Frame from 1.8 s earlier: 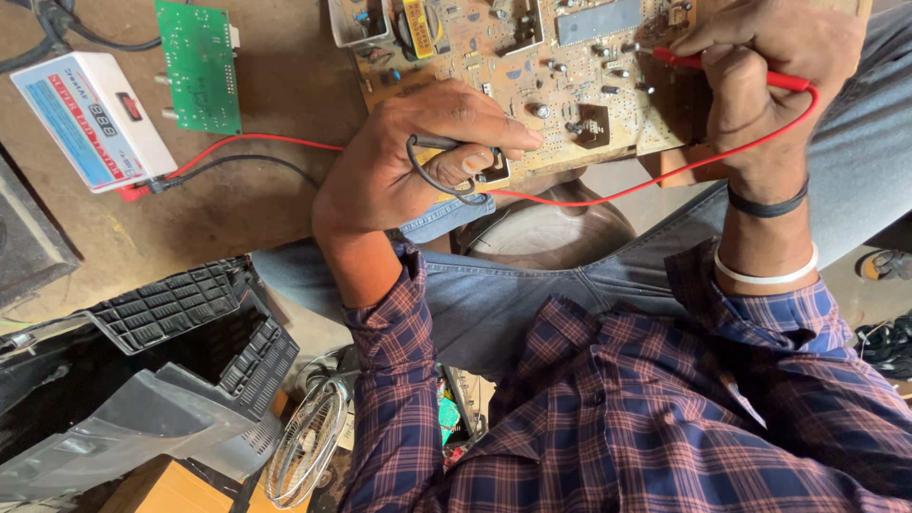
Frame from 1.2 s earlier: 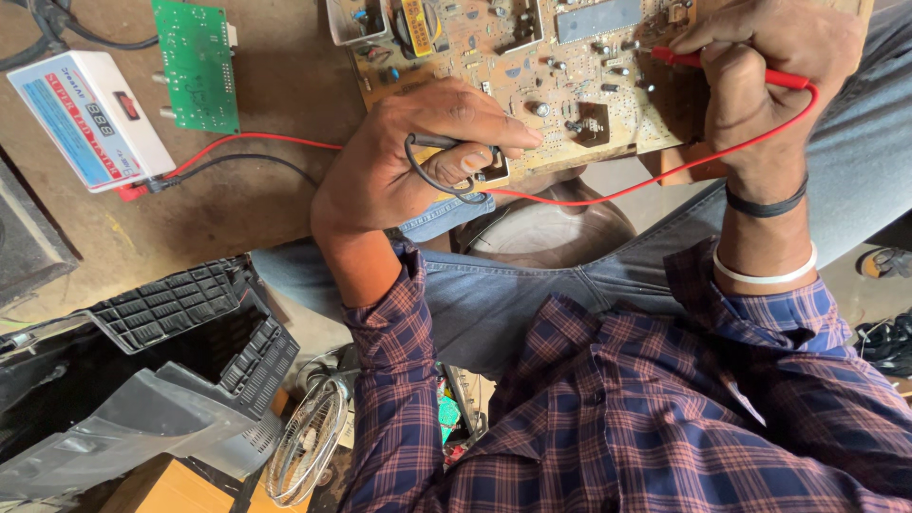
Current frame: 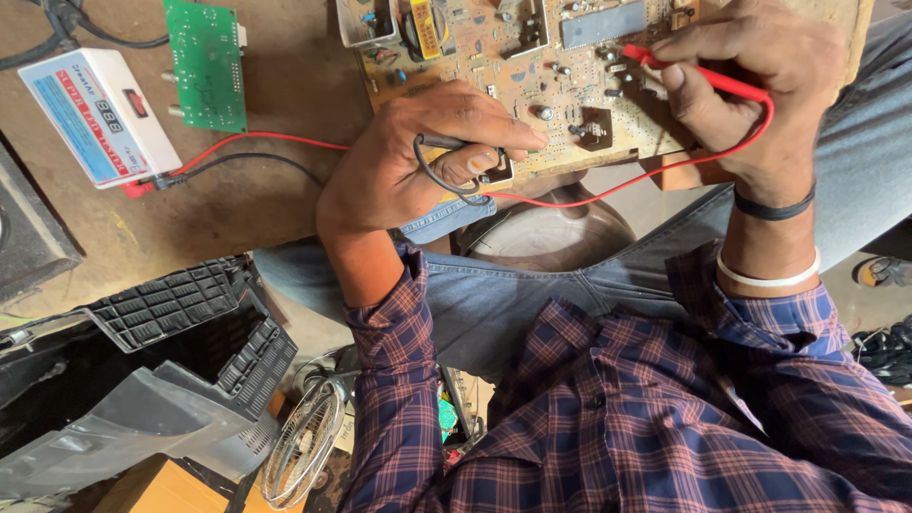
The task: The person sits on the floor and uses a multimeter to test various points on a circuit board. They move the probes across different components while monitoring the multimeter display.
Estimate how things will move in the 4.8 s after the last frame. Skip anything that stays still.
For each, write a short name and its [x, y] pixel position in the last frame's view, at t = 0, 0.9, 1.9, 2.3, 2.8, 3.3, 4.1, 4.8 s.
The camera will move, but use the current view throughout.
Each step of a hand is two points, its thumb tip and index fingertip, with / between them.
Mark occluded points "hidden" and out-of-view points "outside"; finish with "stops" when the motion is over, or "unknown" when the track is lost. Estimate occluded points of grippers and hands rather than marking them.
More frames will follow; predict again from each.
red test probe with lead: [694, 73] [702, 52] [696, 44] [688, 61] [683, 51] [720, 28] [708, 53] [728, 48]
right hand: [677, 71]/[675, 59] [678, 70]/[677, 63] [682, 68]/[676, 49] [669, 66]/[665, 47] [674, 62]/[667, 41] [713, 43]/[699, 19] [690, 77]/[688, 49] [721, 55]/[715, 49]

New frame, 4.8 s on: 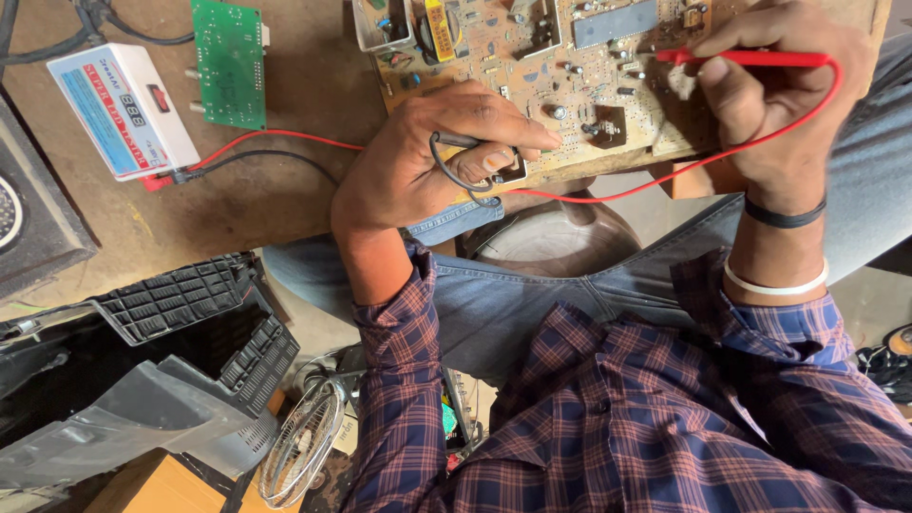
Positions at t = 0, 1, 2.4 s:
red test probe with lead: [738, 57] [746, 45] [750, 22]
right hand: [732, 64]/[726, 59] [729, 48]/[718, 40] [749, 14]/[737, 3]

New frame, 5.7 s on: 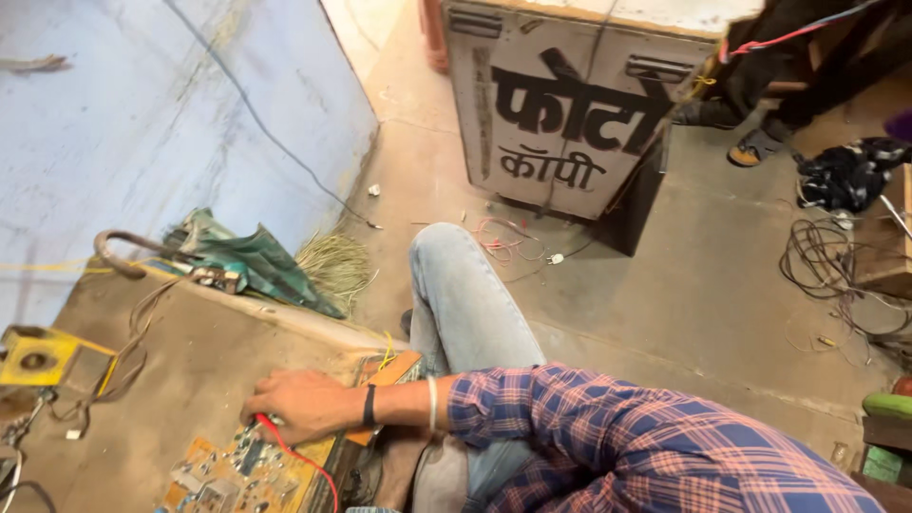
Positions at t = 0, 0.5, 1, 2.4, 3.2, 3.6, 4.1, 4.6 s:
red test probe with lead: [269, 429] [271, 423] [270, 416] [265, 408] [265, 409] [272, 409] [271, 407] [264, 405]
right hand: [247, 447]/[233, 429] [252, 438]/[237, 422] [265, 433]/[253, 418] [263, 429]/[251, 412] [262, 431]/[253, 413] [267, 420]/[251, 409] [260, 420]/[251, 413] [262, 424]/[245, 409]

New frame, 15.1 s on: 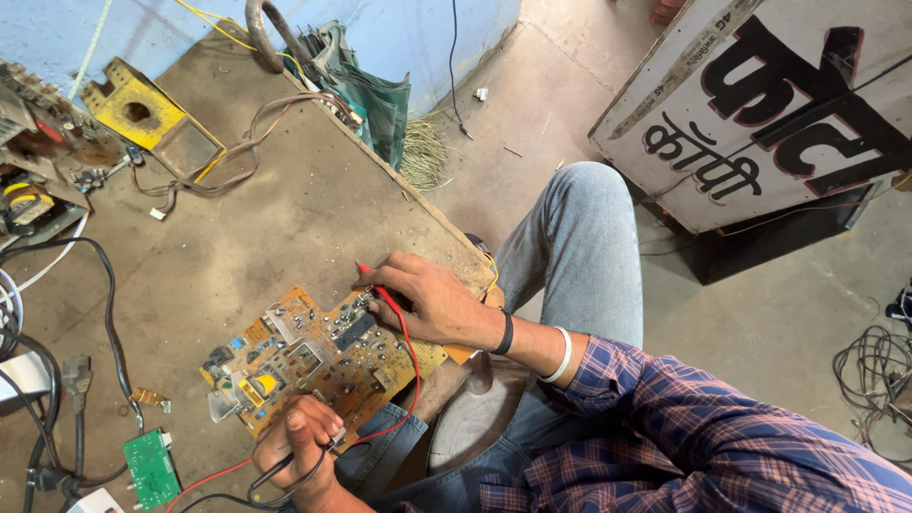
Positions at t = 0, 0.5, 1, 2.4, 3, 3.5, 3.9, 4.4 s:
red test probe with lead: hidden hidden hidden [493, 481] [428, 325] [427, 300] [458, 300] [452, 307]
black test probe with lead: [279, 466] [278, 466] [280, 465] [291, 463] [306, 458] [305, 456] [301, 460] [291, 463]
left hand: [293, 416]/[323, 435] [295, 414]/[323, 435] [294, 416]/[323, 435] [317, 408]/[328, 430] [330, 408]/[325, 434] [327, 412]/[327, 430] [324, 409]/[324, 429] [307, 406]/[326, 429]
right hand: [372, 311]/[360, 285] [371, 310]/[360, 284] [381, 306]/[369, 280] [480, 443]/[495, 431] [407, 320]/[418, 301] [401, 299]/[410, 287] [432, 297]/[440, 291] [428, 302]/[430, 294]

